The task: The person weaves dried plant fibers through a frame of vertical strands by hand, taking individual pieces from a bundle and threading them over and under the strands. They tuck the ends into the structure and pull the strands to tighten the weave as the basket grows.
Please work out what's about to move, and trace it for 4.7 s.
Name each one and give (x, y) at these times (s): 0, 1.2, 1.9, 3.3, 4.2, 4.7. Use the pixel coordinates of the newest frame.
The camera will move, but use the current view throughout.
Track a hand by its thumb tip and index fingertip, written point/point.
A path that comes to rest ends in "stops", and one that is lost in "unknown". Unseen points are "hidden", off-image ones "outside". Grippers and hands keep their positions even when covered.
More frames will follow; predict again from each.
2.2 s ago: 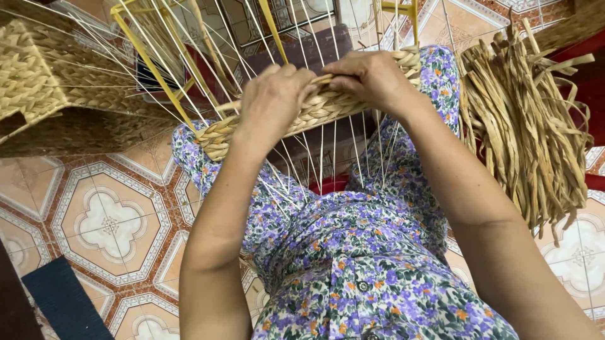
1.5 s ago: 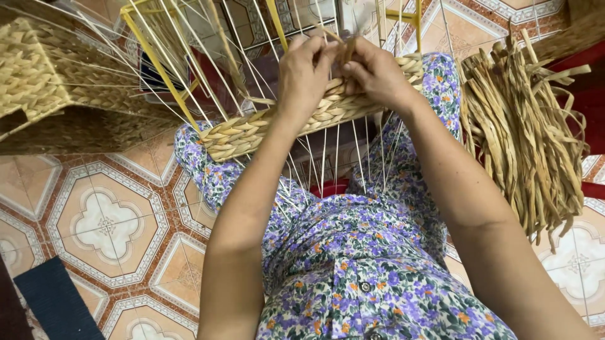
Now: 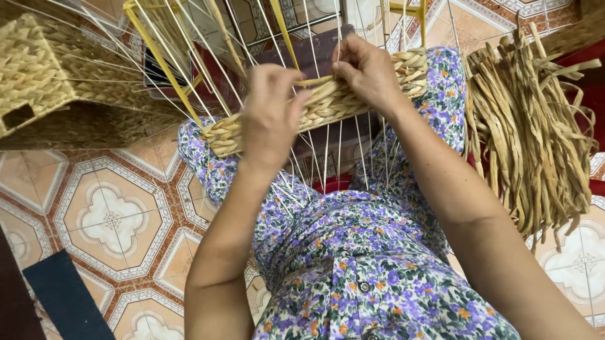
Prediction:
pale dried fiber strand: (310, 83) (266, 136) (315, 38) (306, 130) (307, 40) (301, 31)
left hand: (304, 88)/(288, 72) (219, 176)/(218, 162) (324, 61)/(328, 42) (294, 95)/(286, 86) (303, 79)/(300, 67) (296, 65)/(290, 28)
right hand: (336, 65)/(338, 63) (339, 72)/(331, 64) (332, 65)/(333, 57) (325, 64)/(326, 67) (317, 64)/(319, 66) (312, 75)/(310, 78)

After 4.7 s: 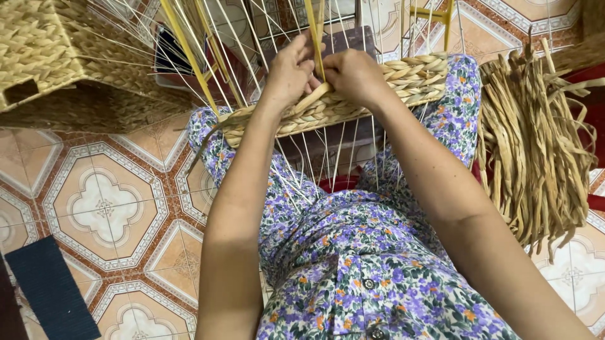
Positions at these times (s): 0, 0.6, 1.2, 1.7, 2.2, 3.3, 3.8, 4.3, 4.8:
dried fiber strand with dark tip: (236, 115) (234, 135) (240, 103) (250, 24) (220, 57) (279, 72) (220, 144) (280, 100) (252, 140)
pale dried fiber strand: (318, 28) (298, 89) hidden hidden hidden hidden hidden hidden hidden
left hand: (310, 62)/(307, 25) (276, 92)/(276, 86) (231, 117)/(223, 105) (309, 71)/(314, 50) (245, 64)/(284, 63) (276, 89)/(285, 74) (305, 95)/(305, 91) (283, 99)/(272, 101) (198, 130)/(197, 122)
right hand: (325, 73)/(323, 76) (342, 60)/(332, 50) (312, 90)/(310, 75) (324, 72)/(328, 70) (315, 73)/(312, 70) (301, 80)/(302, 73) (305, 76)/(305, 74) (301, 74)/(307, 72) (450, 66)/(445, 64)

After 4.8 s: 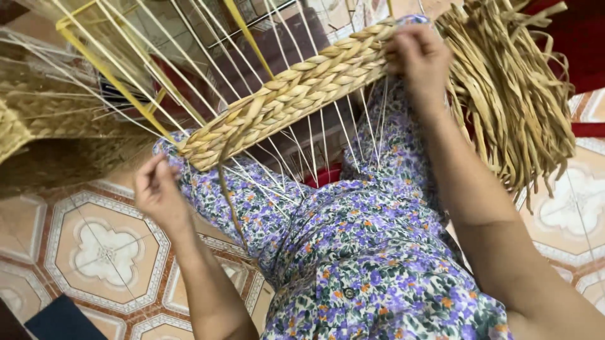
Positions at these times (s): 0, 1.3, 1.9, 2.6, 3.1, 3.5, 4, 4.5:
dried fiber strand with dark tip: (223, 159) (234, 136) (241, 126) (211, 176) (211, 176) (211, 176) (184, 174) (189, 175)
long golden dried fiber strand: hidden hidden (483, 66) (401, 110) (217, 154) (50, 301) (248, 98) (250, 99)
left hand: (165, 163)/(162, 156) (227, 133)/(229, 128) (271, 125)/(270, 120) (404, 121)/(411, 104) outside (82, 198)/(71, 185) (250, 102)/(246, 97) (257, 101)/(249, 94)
right hand: (402, 34)/(396, 35) (491, 53)/(496, 37) (461, 70)/(477, 52) (416, 122)/(411, 112) (470, 111)/(465, 96) (344, 61)/(337, 60) (260, 83)/(262, 83) (267, 105)/(272, 104)

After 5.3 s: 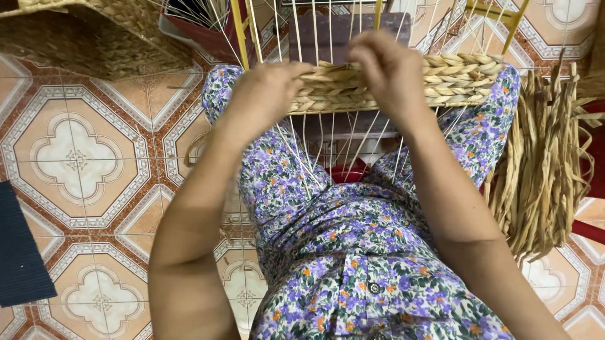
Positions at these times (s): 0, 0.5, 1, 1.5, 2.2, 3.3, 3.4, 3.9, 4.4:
dried fiber strand with dark tip: (237, 123) (238, 133) (238, 133) (238, 133) (238, 133) (238, 133) (238, 133) (238, 133) (281, 93)
long golden dried fiber strand: (307, 70) (294, 22) (319, 16) (324, 100) (294, 75) (241, 36) (248, 39) (109, 69) (272, 79)
left hand: (304, 85)/(310, 71) (372, 162)/(358, 154) (328, 28)/(325, 32) (288, 76)/(307, 75) (290, 76)/(282, 70) (312, 56)/(312, 60) (308, 42)/(314, 39) (220, 31)/outside (271, 92)/(254, 94)
right hand: (366, 37)/(360, 42) (334, 53)/(343, 51) (344, 50)/(346, 44) (341, 48)/(333, 51) (334, 48)/(336, 52) (322, 57)/(323, 54) (324, 56)/(326, 49) (317, 65)/(312, 63) (317, 57)/(320, 57)

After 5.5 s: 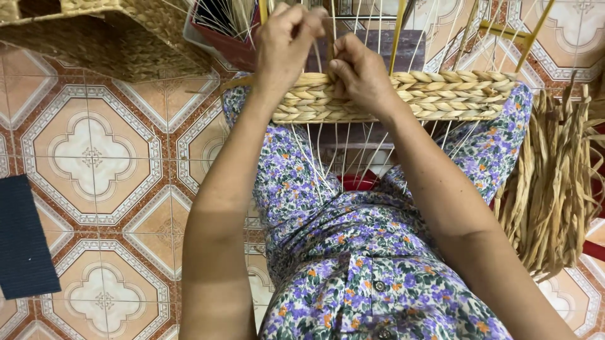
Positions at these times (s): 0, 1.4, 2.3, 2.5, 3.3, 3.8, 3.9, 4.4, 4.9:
dried fiber strand with dark tip: (326, 42) (179, 54) (266, 89) (267, 88) (273, 87) (196, 125) (196, 125) (196, 125) (273, 99)
long golden dried fiber strand: (236, 83) (174, 86) (273, 23) (96, 50) (273, 81) (282, 29) (299, 22) (265, 83) (228, 75)
left hand: (318, 22)/(318, 28) (285, 73)/(277, 66) (214, 7)/(249, 27) (271, 44)/(260, 24) (259, 95)/(256, 87) (274, 63)/(281, 50) (284, 60)/(290, 48) (260, 84)/(248, 71) (278, 115)/(264, 93)
right hand: (332, 59)/(334, 58) (301, 78)/(303, 73) (312, 59)/(311, 59) (300, 66)/(294, 67) (289, 75)/(285, 65) (294, 68)/(296, 63) (301, 61)/(300, 60) (288, 75)/(284, 73) (303, 44)/(301, 51)

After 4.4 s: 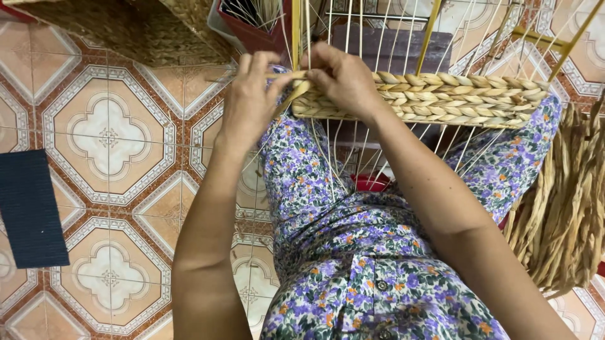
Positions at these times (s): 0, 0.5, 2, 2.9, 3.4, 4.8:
long golden dried fiber strand: (288, 76) (253, 66) (285, 11) (270, 55) (242, 49) (198, 60)
left hand: (284, 78)/(273, 64) (299, 110)/(288, 87) (287, 68)/(259, 35) (259, 64)/(269, 58) (230, 54)/(243, 58) (186, 91)/(195, 90)
right hand: (313, 70)/(309, 68) (331, 40)/(328, 47) (307, 59)/(312, 47) (329, 72)/(322, 69) (332, 71)/(326, 72) (330, 74)/(324, 73)

